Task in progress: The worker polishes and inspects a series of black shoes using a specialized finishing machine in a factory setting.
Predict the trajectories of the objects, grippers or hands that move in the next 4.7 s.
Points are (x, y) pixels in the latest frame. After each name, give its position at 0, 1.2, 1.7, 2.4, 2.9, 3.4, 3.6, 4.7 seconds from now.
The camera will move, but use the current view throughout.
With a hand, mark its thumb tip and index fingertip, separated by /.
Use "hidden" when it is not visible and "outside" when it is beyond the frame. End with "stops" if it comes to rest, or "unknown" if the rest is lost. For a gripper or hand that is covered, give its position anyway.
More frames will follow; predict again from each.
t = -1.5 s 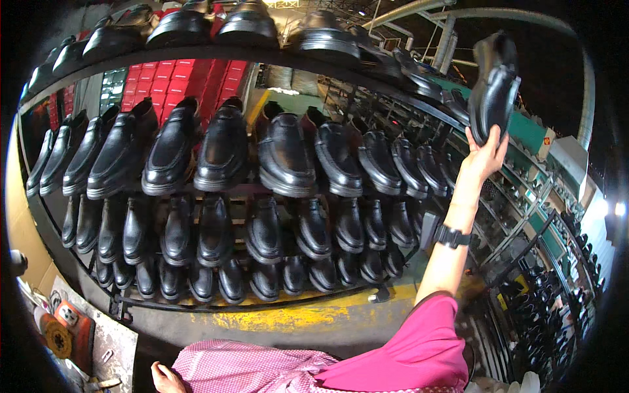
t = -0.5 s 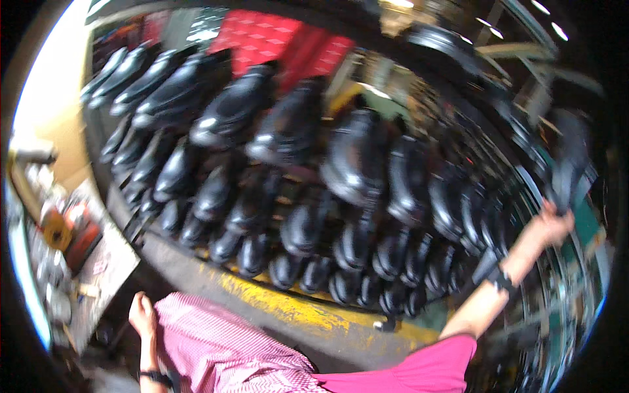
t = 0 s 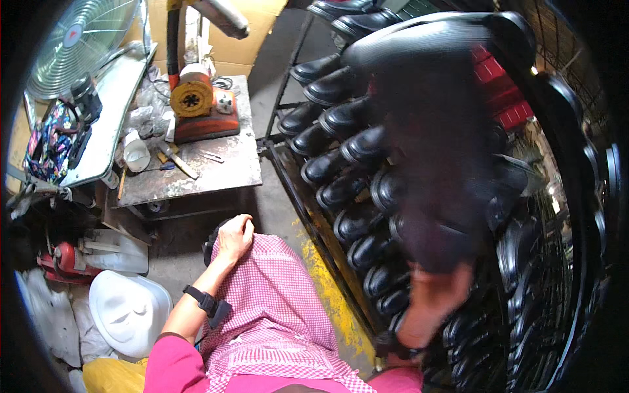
black leather loafer: (432, 147) (240, 48) (238, 51) (245, 42) (253, 45) (240, 42) (244, 56) (498, 183)
left hand: (248, 222)/(249, 218) (229, 198)/(230, 195) (228, 197)/(229, 194) (229, 196)/(230, 194) (229, 198)/(230, 195) (230, 197)/(230, 195) (230, 200)/(231, 198) (307, 208)/(309, 204)
right hand: (464, 269)/(453, 240) (257, 55)/(253, 58) (251, 60)/(260, 60) (252, 57)/(276, 43) (259, 62)/(283, 50) (247, 55)/(270, 41) (254, 73)/(277, 60) (512, 292)/(514, 272)

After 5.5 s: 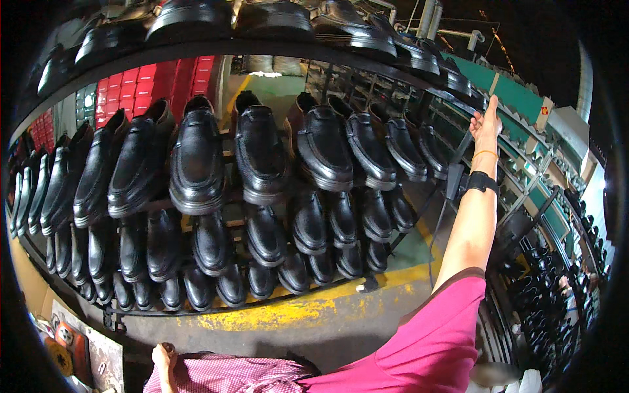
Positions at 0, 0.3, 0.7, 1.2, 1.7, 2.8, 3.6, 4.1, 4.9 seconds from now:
black leather loafer: hidden (466, 95) (517, 79) (42, 169) (59, 343) hidden hidden (77, 350) (120, 353)
left hand: (171, 348)/(167, 350) (169, 353)/(163, 351) (171, 355)/(167, 354) (137, 371)/(136, 365) outside outside outside outside (107, 379)/(111, 372)
right hand: (495, 93)/(485, 109) (477, 87)/(469, 102) (512, 128)/(502, 111) (138, 305)/(124, 278) (72, 344)/(75, 348) unknown

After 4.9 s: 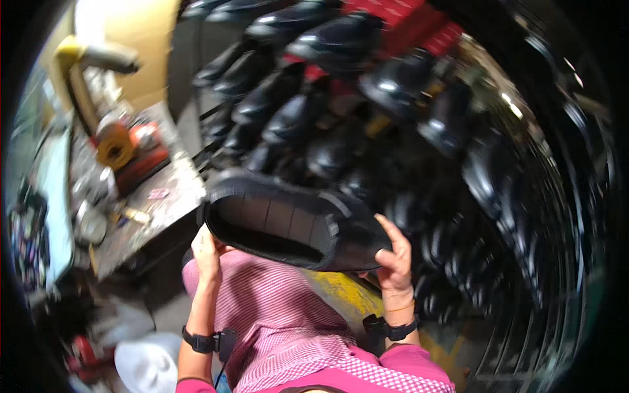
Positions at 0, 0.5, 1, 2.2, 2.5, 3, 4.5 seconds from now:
black leather loafer: (295, 222) hidden (590, 272) hidden hidden hidden hidden
wheeled metal rack of black shoes: (403, 157) (403, 157) (403, 157) (403, 157) (403, 157) (403, 157) (533, 64)
left hand: (205, 222)/(221, 219) (297, 248)/(291, 244) (295, 262)/(288, 261) (211, 239)/(212, 236) (205, 222)/(206, 228) (149, 165)/(159, 172) (512, 16)/(504, 24)

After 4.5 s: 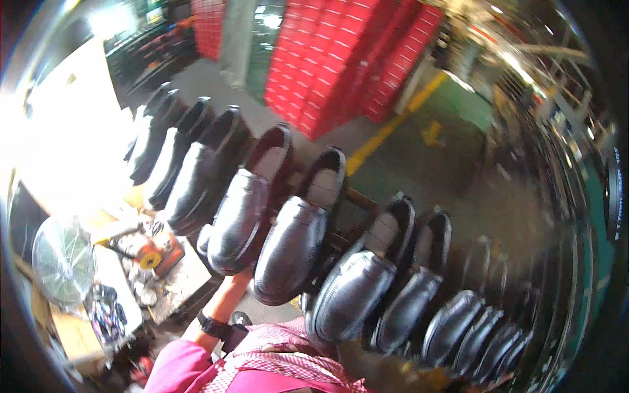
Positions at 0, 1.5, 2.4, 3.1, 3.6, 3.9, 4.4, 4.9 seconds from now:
wheeled metal rack of black shoes: (319, 255) (263, 139) (275, 141) (212, 95) (206, 87) (180, 72) (165, 73) (153, 74)
left hand: (253, 256)/(263, 249) (203, 105)/(207, 105) (198, 103)/(201, 104) (155, 71)/(160, 69) (170, 81)/(179, 82) (169, 68)/(174, 67) (150, 71)/(153, 76) (172, 107)/(174, 109)

